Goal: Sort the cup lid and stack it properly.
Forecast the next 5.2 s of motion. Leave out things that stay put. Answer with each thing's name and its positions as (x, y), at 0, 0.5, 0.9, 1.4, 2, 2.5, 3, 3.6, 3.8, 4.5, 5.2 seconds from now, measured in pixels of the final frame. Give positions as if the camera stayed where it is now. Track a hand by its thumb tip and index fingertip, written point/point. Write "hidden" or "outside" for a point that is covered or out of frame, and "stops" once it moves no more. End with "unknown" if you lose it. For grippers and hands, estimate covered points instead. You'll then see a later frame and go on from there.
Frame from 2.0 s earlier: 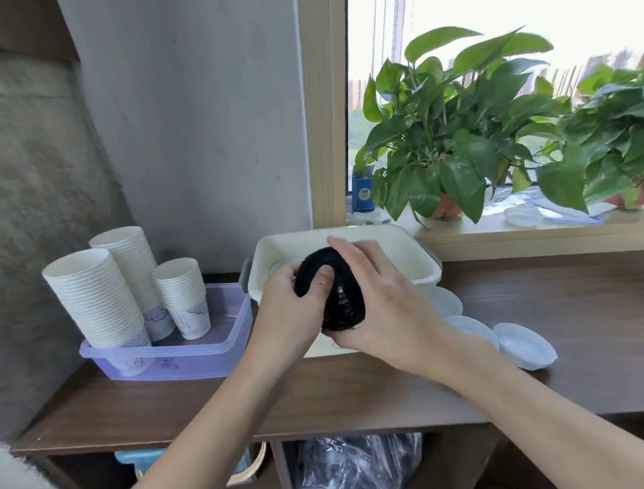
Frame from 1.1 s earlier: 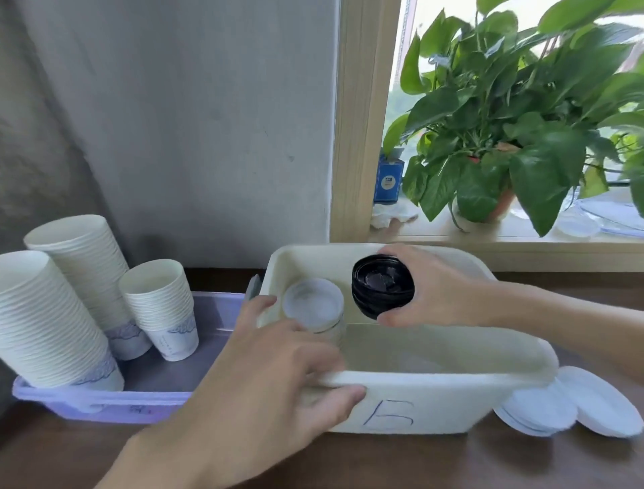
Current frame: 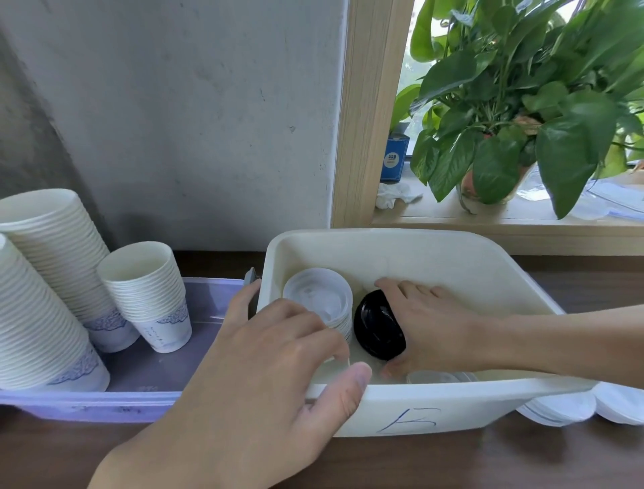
stack of black cup lids: (379, 325) (419, 320) stops
white cup lid: (441, 377) (441, 377) (446, 373) (452, 368) (514, 340) (536, 312) hidden outside outside outside hidden
white cup lid: (560, 405) (560, 405) (560, 405) (560, 405) (560, 405) (560, 405) (560, 405) (560, 405) (556, 388) (463, 435) (411, 441)
left hand: (361, 356)/(341, 371) (377, 356)/(344, 368) (377, 358)/(345, 370) (376, 358)/(340, 373) (409, 426)/(351, 353) (391, 330)/(325, 317) (485, 418)/(473, 406) (447, 449)/(435, 416) (445, 447)/(437, 422) (412, 449)/(405, 408) (385, 441)/(395, 399)
right hand: (378, 372)/(372, 279) (427, 373)/(439, 324) (440, 354)/(426, 303) (447, 349)/(425, 308) (478, 273)/(468, 219) (490, 234)/(508, 168) (514, 366)/(527, 293) (540, 432)/(541, 404) (537, 412)/(533, 391) (462, 470)/(460, 467) (433, 413)/(412, 402)

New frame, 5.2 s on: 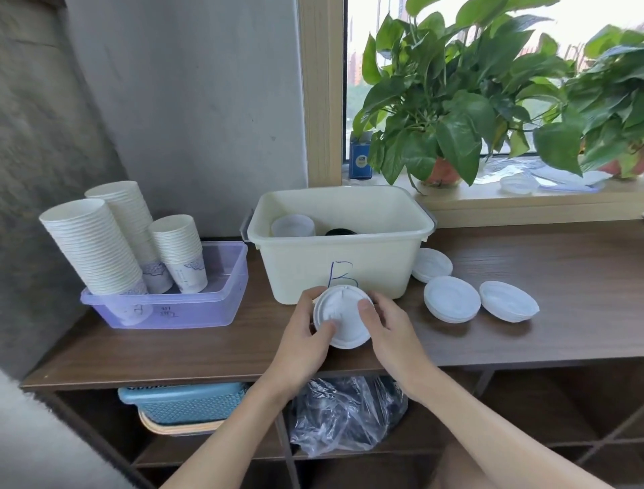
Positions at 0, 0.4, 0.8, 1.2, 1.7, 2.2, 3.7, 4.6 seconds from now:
white cup lid: (343, 317) (340, 320) (343, 323) (344, 326) (337, 325) (327, 319) (336, 322) (334, 325)
left hand: (329, 322)/(335, 295) (334, 310)/(337, 299) (340, 314)/(334, 311) (344, 313)/(345, 298) (326, 313)/(332, 308) (323, 308)/(324, 299) (327, 311)/(326, 303) (325, 309)/(328, 307)
right hand: (358, 300)/(349, 300) (351, 307)/(341, 297) (352, 310)/(342, 301) (352, 313)/(342, 302) (345, 313)/(340, 304) (336, 313)/(336, 301) (346, 311)/(339, 307) (344, 312)/(337, 304)

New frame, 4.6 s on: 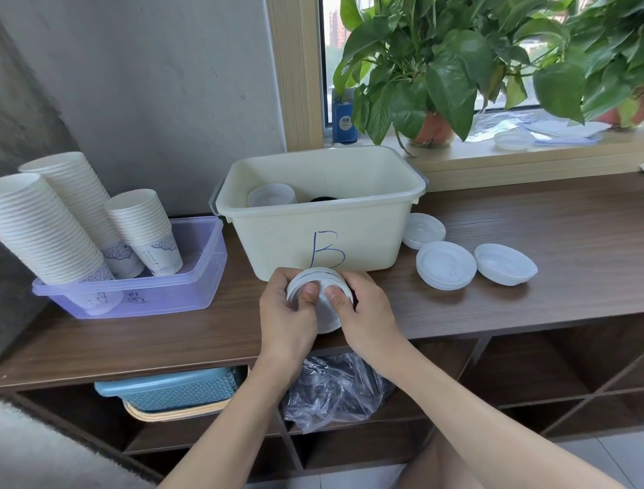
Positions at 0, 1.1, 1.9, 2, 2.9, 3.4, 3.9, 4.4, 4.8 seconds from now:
white cup lid: (320, 300) (324, 300) (333, 301) (332, 300) (322, 294) (335, 300) (335, 298) (344, 306) (343, 304)
short stack of white cup lids: (446, 265) (446, 265) (446, 265) (446, 265) (389, 289) (355, 296) (338, 292) (344, 296) (343, 297)
left hand: (309, 284)/(313, 282) (312, 284)/(318, 281) (332, 285)/(326, 274) (332, 285)/(326, 274) (323, 280)/(331, 275) (335, 283)/(335, 272) (336, 281)/(328, 269) (337, 287)/(335, 274) (332, 287)/(333, 271)
right hand: (330, 286)/(322, 278) (334, 285)/(324, 275) (422, 283)/(428, 263) (425, 288)/(433, 264) (371, 317)/(398, 257) (334, 326)/(354, 265) (334, 323)/(347, 273) (343, 298)/(352, 261) (342, 297)/(347, 272)

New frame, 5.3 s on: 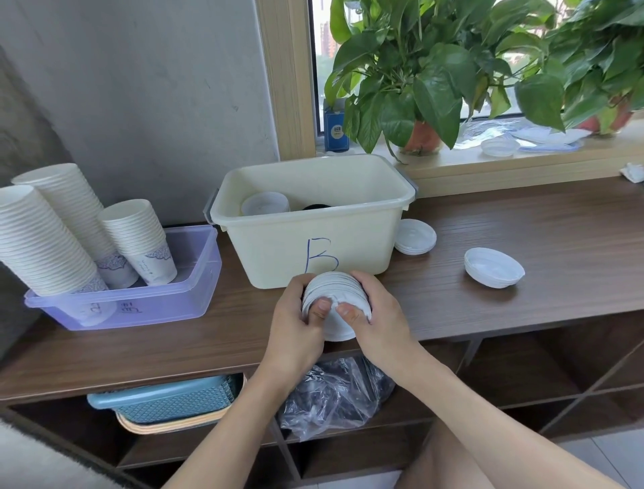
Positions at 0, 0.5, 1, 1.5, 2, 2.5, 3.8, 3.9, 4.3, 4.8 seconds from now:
white cup lid: (336, 310) (334, 309) (336, 309) (329, 302) (333, 307) (343, 306) (331, 294) (331, 292) (323, 292) hidden
short stack of white cup lids: (336, 302) (334, 301) (336, 301) (329, 294) (333, 300) (343, 300) (332, 292) (332, 290) (323, 291) hidden
nested white cup lids: (494, 267) (494, 267) (494, 267) (494, 267) (494, 267) (494, 267) (422, 279) (411, 278) (370, 279) (343, 291)
left hand: (324, 297)/(326, 284) (330, 297)/(329, 271) (323, 297)/(326, 282) (326, 292)/(319, 275) (331, 300)/(325, 285) (349, 300)/(336, 275) (334, 286)/(324, 259) (335, 285)/(324, 257) (333, 282)/(325, 258) (325, 274)/(334, 258)
right hand: (337, 303)/(342, 278) (336, 300)/(334, 276) (339, 297)/(336, 279) (335, 299)/(336, 274) (339, 298)/(338, 274) (350, 296)/(345, 274) (406, 296)/(427, 298) (398, 300)/(419, 300) (355, 313)/(376, 249) (328, 322)/(346, 255)

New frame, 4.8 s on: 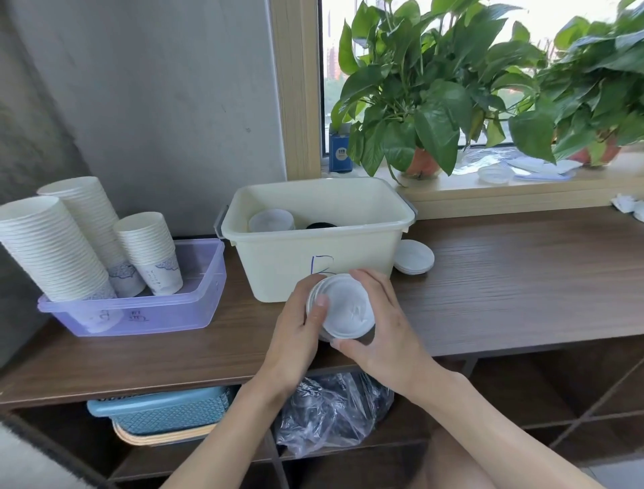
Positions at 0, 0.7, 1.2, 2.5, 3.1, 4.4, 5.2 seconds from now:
nested white cup lids: (344, 307) (338, 311) (344, 315) (333, 320) (324, 313) (324, 319) (323, 320)
left hand: (328, 291)/(337, 275) (333, 307)/(330, 282) (338, 304)/(329, 279) (331, 304)/(324, 279) (318, 293)/(317, 286) (322, 296)/(314, 298) (320, 291)/(318, 285)
right hand: (329, 337)/(348, 272) (346, 297)/(335, 286) (350, 295)/(344, 283) (336, 301)/(336, 282) (321, 313)/(333, 281) (324, 310)/(327, 297) (324, 310)/(324, 285)

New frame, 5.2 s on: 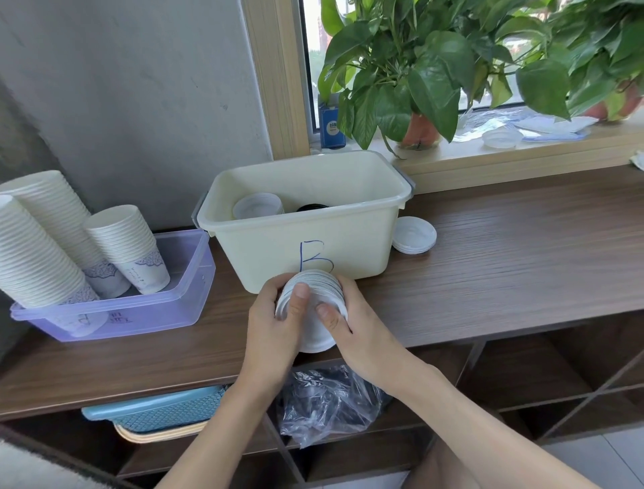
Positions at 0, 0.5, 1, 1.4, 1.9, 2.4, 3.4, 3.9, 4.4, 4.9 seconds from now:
small white cup lid stack: (414, 235) (414, 235) (414, 235) (414, 235) (414, 235) (414, 235) (415, 272) (365, 297) (337, 294) (327, 289)
left hand: (307, 281)/(308, 273) (309, 283)/(311, 281) (302, 283)/(303, 269) (308, 284)/(310, 273) (316, 286)/(310, 279) (318, 290)/(311, 271) (325, 295)/(317, 277) (324, 298)/(330, 289) (324, 294)/(325, 270) (322, 291)/(315, 271)
right hand: (315, 300)/(315, 272) (317, 300)/(317, 281) (316, 299)/(311, 270) (317, 294)/(314, 275) (321, 291)/(316, 276) (398, 265)/(396, 250) (396, 286)/(417, 258) (350, 329)/(370, 260) (326, 328)/(340, 265) (352, 297)/(337, 268)

